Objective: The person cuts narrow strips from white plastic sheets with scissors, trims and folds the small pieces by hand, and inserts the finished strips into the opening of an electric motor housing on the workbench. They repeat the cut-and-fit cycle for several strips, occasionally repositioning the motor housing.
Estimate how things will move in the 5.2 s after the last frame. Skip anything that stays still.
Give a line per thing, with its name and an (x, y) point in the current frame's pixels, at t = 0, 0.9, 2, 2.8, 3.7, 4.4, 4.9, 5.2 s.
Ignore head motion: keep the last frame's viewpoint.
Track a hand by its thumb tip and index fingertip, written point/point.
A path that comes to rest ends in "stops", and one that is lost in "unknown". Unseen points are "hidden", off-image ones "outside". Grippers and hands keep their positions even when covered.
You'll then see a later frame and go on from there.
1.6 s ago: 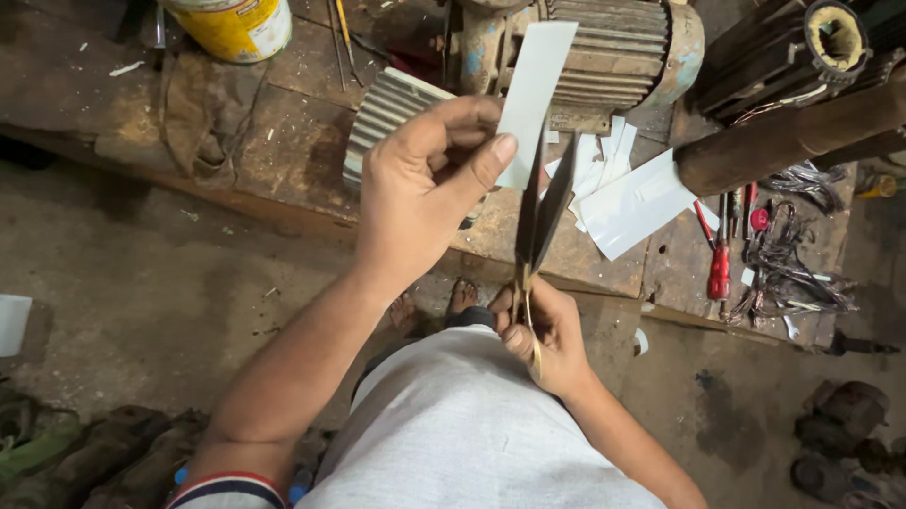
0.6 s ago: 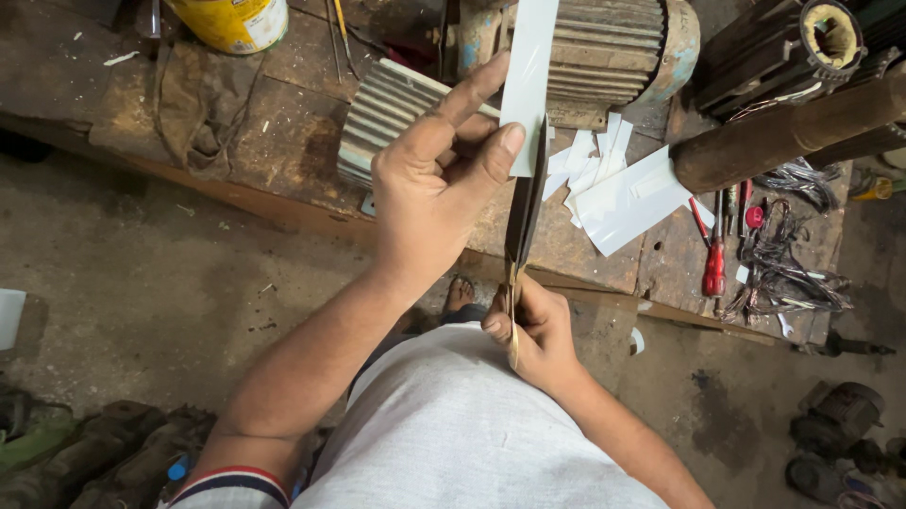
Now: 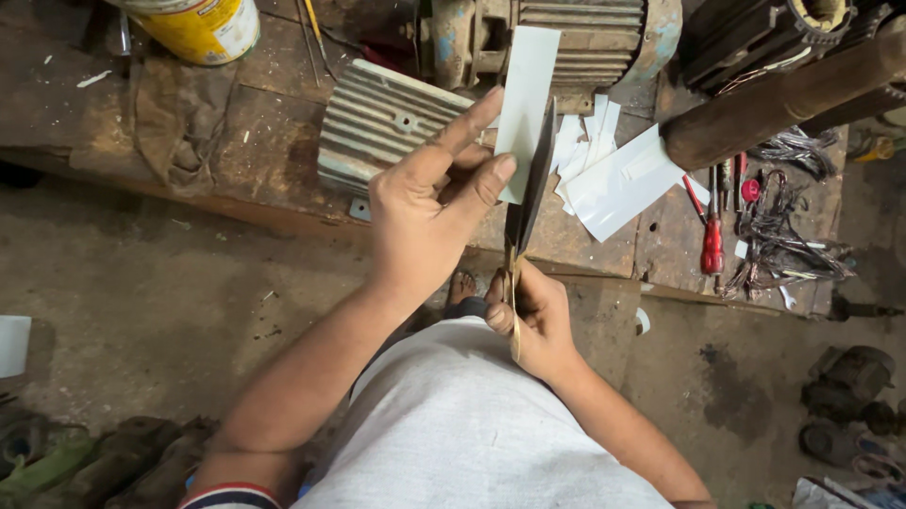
brass-handled scissors: (521, 238) (563, 224) stops
white plastic strip: (525, 113) (574, 155) (474, 247) hidden hidden hidden hidden hidden
white plastic strip: hidden hidden (541, 173) (541, 173) (541, 173) (541, 173) (541, 173) (513, 190)
left hand: (510, 169)/(493, 103) (552, 196)/(545, 134) (457, 247)/(457, 239) (359, 302)/(353, 289) (345, 276)/(339, 268) (267, 144)/(258, 145) (272, 142)/(277, 136) (268, 146)/(262, 141)
right hand: (488, 311)/(500, 304) (513, 294)/(519, 294) (482, 261)/(477, 226) (417, 193)/(416, 172) (423, 199)/(429, 191) (440, 222)/(425, 194) (469, 219)/(468, 195) (490, 188)/(514, 166)

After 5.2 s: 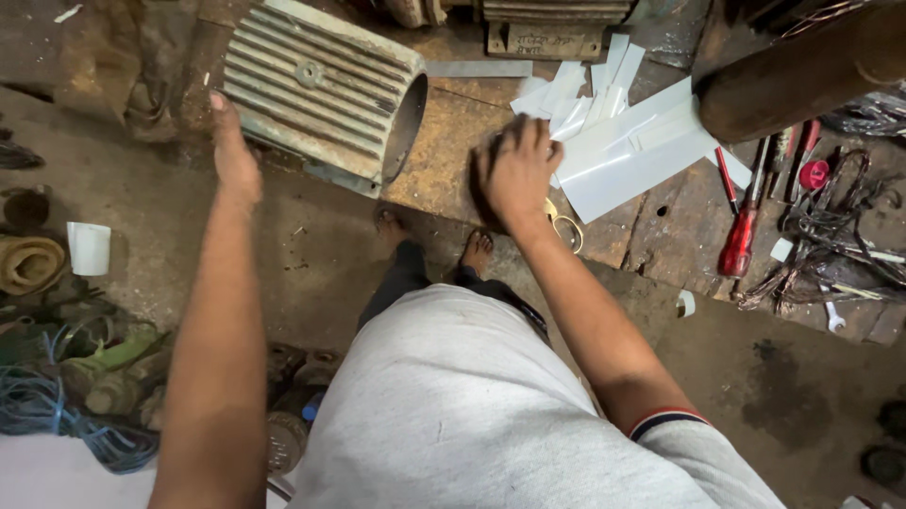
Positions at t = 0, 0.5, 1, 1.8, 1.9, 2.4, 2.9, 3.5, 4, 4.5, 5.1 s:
brass-handled scissors: (555, 216) (555, 216) (555, 216) (555, 216) (555, 216) (555, 216) (555, 216) (555, 216) (555, 216) (544, 210) (529, 202)
white plastic strip: (488, 153) (431, 183) (433, 226) (428, 234) (423, 236) (424, 222) (422, 257) (467, 246) (498, 238) (463, 186) (475, 169)
left hand: (209, 93)/(231, 82) (359, 216)/(344, 208) (427, 215)/(428, 203) (443, 215)/(441, 208) (444, 218)/(440, 210) (438, 231)/(428, 201) (440, 240)/(443, 230) (469, 245)/(471, 231) (494, 227)/(495, 220) (474, 234)/(488, 212) (484, 216)/(505, 190)
right hand: (477, 147)/(510, 122) (465, 235)/(441, 204) (449, 242)/(446, 223) (461, 225)/(471, 214) (454, 232)/(461, 222) (476, 235)/(485, 215) (448, 267)/(452, 251) (482, 252)/(488, 245) (512, 243)/(519, 237) (540, 258)/(537, 237) (521, 199)/(531, 186)

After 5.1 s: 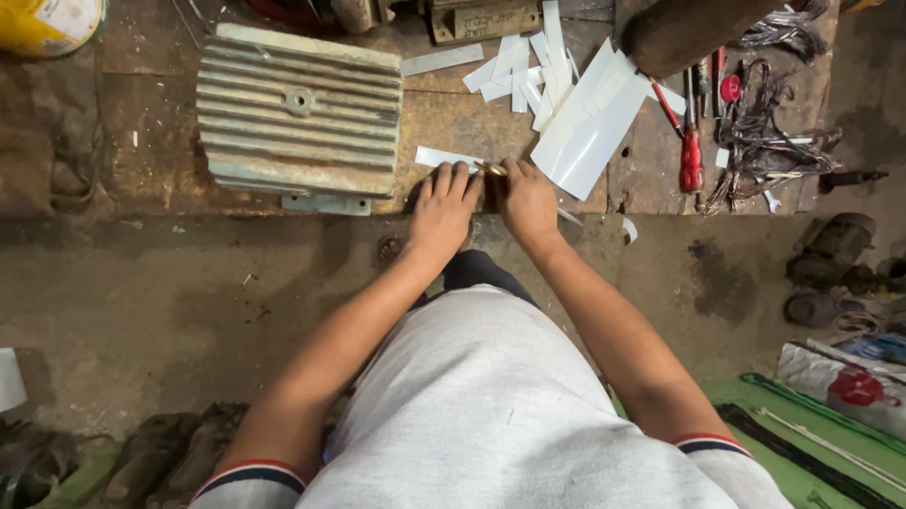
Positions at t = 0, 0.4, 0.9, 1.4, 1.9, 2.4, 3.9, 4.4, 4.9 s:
brass-handled scissors: (507, 177) (507, 167) (520, 152) (541, 189) (526, 156) (499, 162) (508, 118) stops
white plastic strip: (449, 160) (449, 157) (467, 170) (490, 187) (437, 153) (441, 157) (430, 153) (431, 174) (432, 203)
left hand: (464, 203)/(476, 173) (468, 198)/(480, 164) (475, 183)/(491, 164) (497, 199)/(488, 183) (486, 157)/(482, 147) (460, 206)/(469, 174) (448, 171)/(453, 158) (441, 153)/(443, 141) (417, 208)/(411, 197)
right hand: (497, 177)/(502, 161) (491, 164)/(496, 152) (504, 152)/(513, 148) (503, 191)/(502, 182) (510, 153)/(524, 138) (482, 159)/(492, 148) (491, 175)/(499, 158) (489, 169)/(491, 158) (444, 220)/(443, 183)

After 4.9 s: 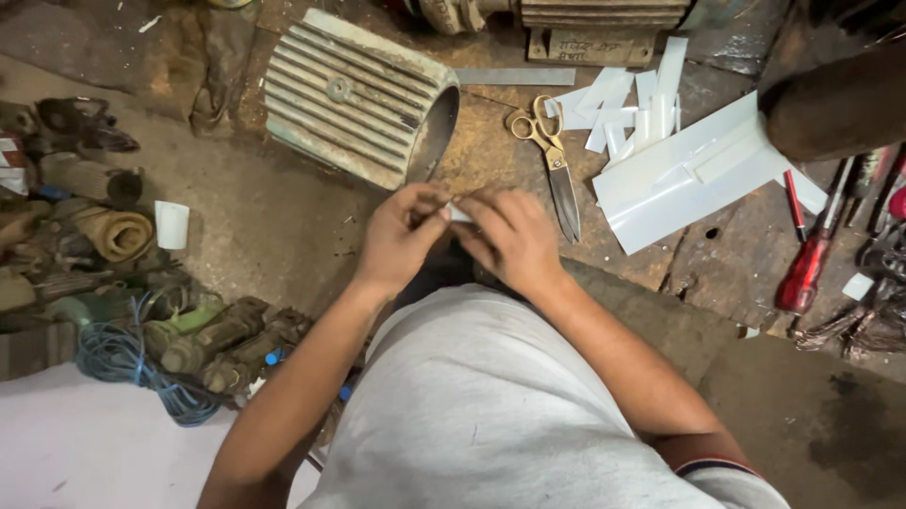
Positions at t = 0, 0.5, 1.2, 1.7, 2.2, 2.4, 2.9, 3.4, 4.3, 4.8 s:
white plastic strip: (456, 213) (443, 194) (429, 170) (423, 160) hidden hidden hidden hidden hidden hidden
white plastic strip: (616, 139) (616, 139) (616, 139) (616, 139) (616, 139) (616, 139) (616, 129) (617, 119) (479, 234) (475, 235)
left hand: (446, 213)/(446, 200) (379, 235)/(376, 220) (342, 224)/(339, 214) (248, 97)/(272, 84) (250, 88)/(284, 66) (248, 90)/(281, 74) (260, 94)/(274, 74) (299, 202)/(297, 184) (482, 221)/(483, 207) (465, 234)/(471, 217)
right hand: (458, 234)/(461, 199) (412, 165)/(416, 154) (430, 184)/(433, 169) (416, 166)/(425, 157) (419, 165)/(428, 155) (417, 157)/(433, 144) (563, 138)/(589, 107) (608, 138)/(605, 122) (501, 247)/(507, 235) (509, 227)/(516, 220)

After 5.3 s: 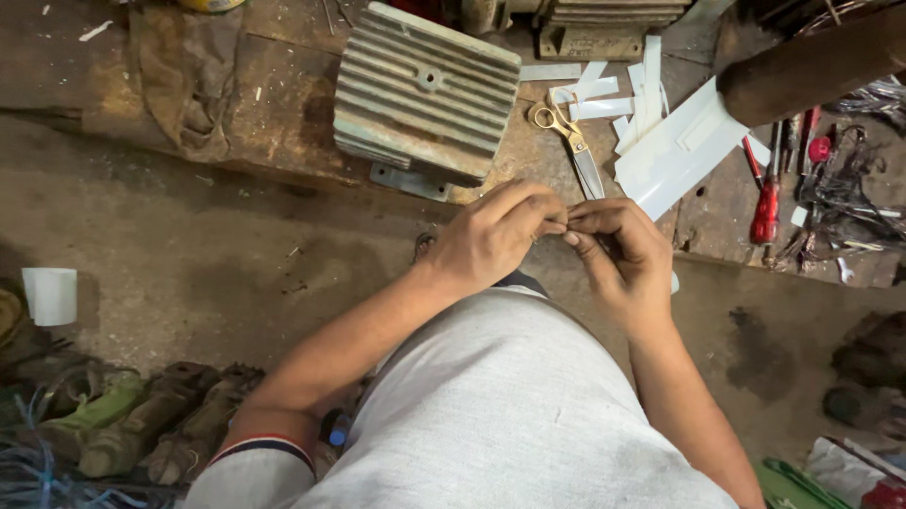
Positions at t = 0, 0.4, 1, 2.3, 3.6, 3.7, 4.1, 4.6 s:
brass-handled scissors: (575, 141) (575, 141) (575, 141) (568, 127) (567, 172) (575, 165) (602, 200) (603, 207)
white plastic strip: (563, 226) (543, 221) (567, 229) (503, 156) (513, 160) (512, 159) (570, 195) (518, 126)
left hand: (552, 226)/(554, 213) (540, 233)/(527, 192) (552, 225)/(563, 218) (531, 197)/(534, 184) (529, 199)/(541, 184) (533, 192)/(547, 181) (563, 245)/(562, 230) (569, 163)/(573, 154)
right hand: (567, 232)/(579, 226) (569, 241)/(578, 215) (572, 251)/(580, 234) (561, 138)/(578, 106) (564, 167)/(563, 149) (562, 164)/(570, 146) (575, 180)/(579, 176) (592, 168)/(597, 177)

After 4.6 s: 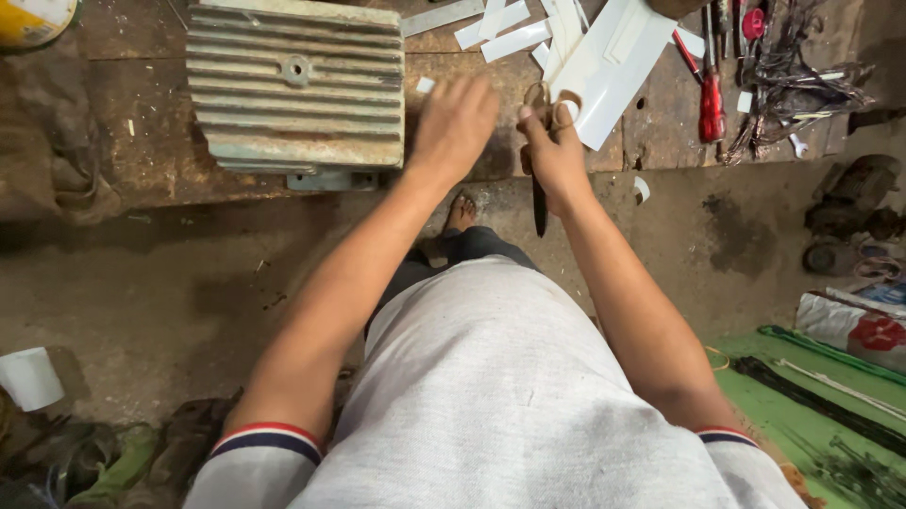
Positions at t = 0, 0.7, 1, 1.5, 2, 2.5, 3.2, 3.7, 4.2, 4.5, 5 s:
brass-handled scissors: (544, 148) (503, 160) (507, 122) (520, 111) (520, 111) (520, 111) (520, 111) (520, 111) (520, 111) (520, 111) hidden
ribbed motor housing: (296, 88) (296, 88) (296, 88) (296, 88) (296, 88) (296, 88) (296, 88) (307, 96) (363, 95) (364, 94) (401, 94)
white plastic strip: (429, 86) (450, 128) (446, 127) (479, 96) (397, 103) hidden hidden hidden hidden hidden hidden
left hand: (497, 111)/(498, 100) (472, 175)/(481, 146) (481, 161)/(483, 146) (477, 102)/(474, 83) (338, 87)/(287, 47) (324, 92)/(265, 49) (323, 89)/(271, 46) (339, 92)/(293, 49) (186, 153)/(185, 132) (260, 118)/(244, 98) (317, 116)/(309, 85)
right hand: (522, 110)/(530, 117) (498, 151)/(497, 137) (488, 121)/(499, 104) (487, 129)/(498, 79) (397, 119)/(396, 86) (364, 87)/(355, 65) (383, 93)/(359, 70) (393, 114)/(374, 75) (440, 127)/(434, 105) (486, 129)/(479, 112) (529, 120)/(515, 108)

